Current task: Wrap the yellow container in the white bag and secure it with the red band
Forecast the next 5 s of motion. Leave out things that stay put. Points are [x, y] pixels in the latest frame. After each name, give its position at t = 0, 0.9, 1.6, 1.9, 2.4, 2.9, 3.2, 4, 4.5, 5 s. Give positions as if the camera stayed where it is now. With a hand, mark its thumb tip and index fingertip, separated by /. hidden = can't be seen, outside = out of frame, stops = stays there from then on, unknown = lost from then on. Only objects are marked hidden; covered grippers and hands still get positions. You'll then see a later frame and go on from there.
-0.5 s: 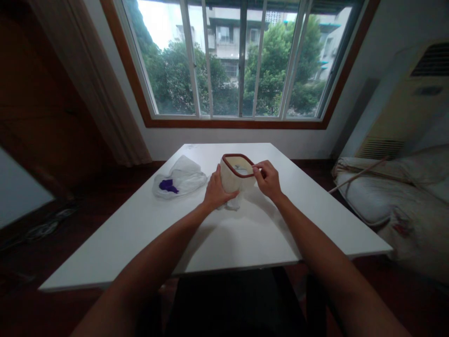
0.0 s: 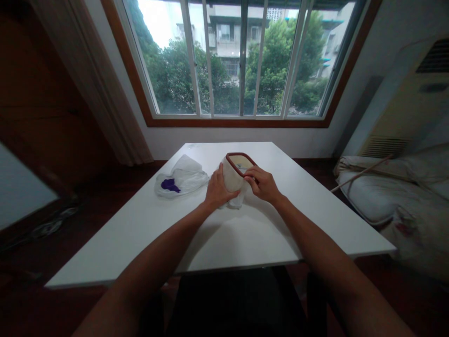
small yellow plastic bin: [237, 174] [230, 174] [230, 176] [234, 178] [234, 178] [234, 178] [234, 178] [234, 178] [230, 177] [227, 175]
red square rim band: [242, 165] [274, 168] [286, 181] stops
white plastic bin liner bag: [235, 189] [232, 183] [235, 182] [234, 184] [232, 182] [235, 177] [238, 171] [249, 180] [248, 182] [251, 178]
left hand: [239, 192]/[221, 164] [233, 188]/[213, 165] [236, 191]/[220, 168] [221, 200]/[217, 182] [205, 178]/[204, 183] [200, 154]/[202, 155] [223, 136]/[227, 134] [215, 163]/[211, 158] [230, 189]/[214, 163] [230, 186]/[217, 164]
right hand: [246, 178]/[243, 178] [277, 170]/[276, 173] [276, 188]/[279, 186] [255, 190]/[256, 184] [262, 170]/[264, 178] [270, 158]/[267, 165] [264, 163]/[263, 165] [263, 177]/[263, 178] [259, 171]/[259, 161] [275, 169]/[269, 169]

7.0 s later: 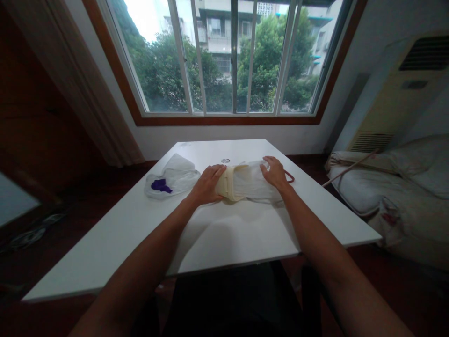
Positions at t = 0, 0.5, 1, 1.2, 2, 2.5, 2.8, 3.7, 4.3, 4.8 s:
small yellow plastic bin: [227, 183] [226, 175] [221, 171] [219, 169] [206, 169] [196, 167] stops
white plastic bin liner bag: [253, 183] [248, 185] [247, 185] [247, 179] [251, 167] [247, 175] [240, 186] [230, 190] [230, 192] [235, 186]
left hand: [226, 197]/[227, 167] [222, 191]/[214, 162] [221, 187]/[208, 158] [221, 187]/[207, 158] [215, 178]/[187, 160] [204, 168]/[172, 155] [234, 186]/[229, 175] [204, 180]/[212, 180] [225, 199]/[226, 181] [212, 190]/[218, 176]
right hand: [259, 167]/[260, 161] [237, 192]/[245, 163] [244, 182]/[244, 180] [247, 176]/[246, 178] [262, 165]/[261, 166] [258, 166]/[254, 165] [239, 177]/[236, 173] [253, 178]/[250, 173] [244, 200]/[242, 193] [257, 189]/[259, 182]

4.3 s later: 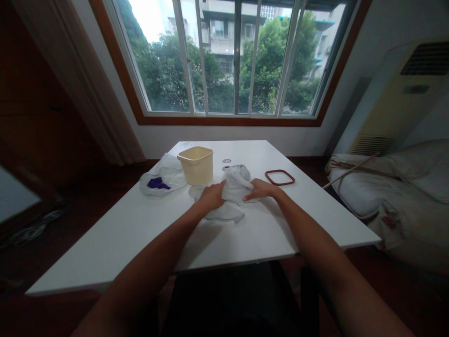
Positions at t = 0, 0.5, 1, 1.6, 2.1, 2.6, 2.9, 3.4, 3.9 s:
white plastic bin liner bag: [232, 192] [236, 186] [229, 183] [235, 187] [231, 185] [236, 183] [230, 185] [224, 185] [229, 184]
left hand: [226, 199]/[227, 181] [213, 190]/[220, 176] [231, 195]/[229, 189] [227, 198]/[224, 187] [226, 184]/[230, 179] [216, 199]/[218, 182] [224, 200]/[216, 193] [228, 181]/[232, 187] [239, 191]/[239, 190]
right hand: [245, 200]/[243, 193] [258, 189]/[260, 182] [230, 201]/[236, 192] [256, 182]/[253, 179] [240, 194]/[237, 190] [257, 195]/[259, 183] [237, 199]/[246, 190] [235, 190]/[237, 189] unknown

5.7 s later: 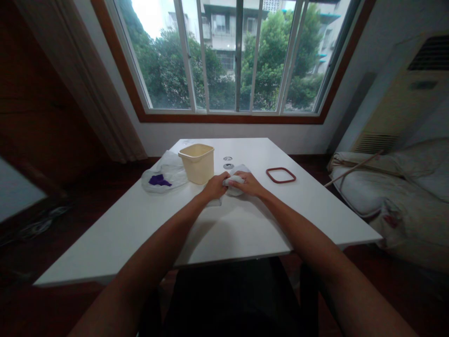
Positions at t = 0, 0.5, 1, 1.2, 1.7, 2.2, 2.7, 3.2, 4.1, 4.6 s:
white plastic bin liner bag: [235, 183] [235, 183] [236, 184] [237, 184] [233, 185] [234, 189] [232, 183] [233, 178] [231, 180] [239, 173]
left hand: [226, 186]/[229, 182] [227, 181]/[225, 173] [232, 184]/[233, 173] [232, 184]/[237, 175] [231, 178]/[232, 181] [237, 184]/[241, 178] [231, 175]/[231, 169] [223, 176]/[221, 181] [229, 183]/[233, 176] [231, 193]/[238, 199]
right hand: [229, 183]/[233, 186] [227, 178]/[229, 182] [233, 173]/[235, 179] [236, 174]/[237, 179] [234, 183]/[235, 172] [238, 185]/[235, 171] [235, 179]/[234, 177] [257, 170]/[259, 175] [236, 172]/[239, 191] [239, 176]/[241, 184]

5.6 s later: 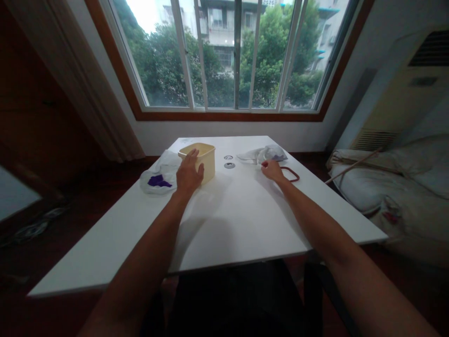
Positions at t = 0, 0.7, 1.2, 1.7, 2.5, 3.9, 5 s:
small yellow plastic bin: [199, 163] [226, 168] [238, 168] [239, 164] stops
purple cloth: [159, 182] [159, 182] [159, 182] [159, 182] [175, 168] [237, 184] [235, 189]
left hand: [202, 164]/[199, 150] [218, 168]/[219, 163] [228, 179]/[222, 166] [204, 175]/[202, 175] [184, 164]/[183, 164] [231, 179]/[232, 183] [232, 174]/[233, 180]
right hand: [264, 168]/[262, 166] [240, 176]/[244, 166] [243, 174]/[251, 167] [246, 172]/[254, 170] [241, 183]/[245, 186] [241, 177]/[243, 182] [239, 187]/[238, 185]

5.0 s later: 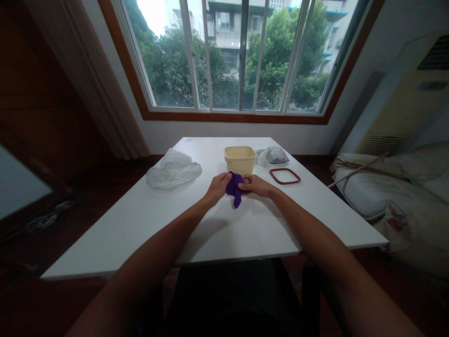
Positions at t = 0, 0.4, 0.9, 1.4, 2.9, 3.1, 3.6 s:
small yellow plastic bin: [241, 163] [241, 163] [241, 163] [241, 163] [229, 168] [231, 170] [239, 176]
purple cloth: [236, 187] [239, 183] [242, 180] [244, 189] [247, 179] [257, 170] [242, 187]
left hand: [233, 173]/[234, 179] [234, 176]/[234, 180] [231, 179]/[231, 178] [241, 187]/[240, 188] [234, 185]/[216, 157] [233, 187]/[219, 159] [235, 194]/[231, 164]
right hand: [239, 185]/[239, 184] [242, 178]/[240, 174] [252, 178]/[249, 176] [243, 180]/[243, 179] [246, 174]/[247, 174] [258, 159]/[260, 164] [239, 192]/[240, 193]

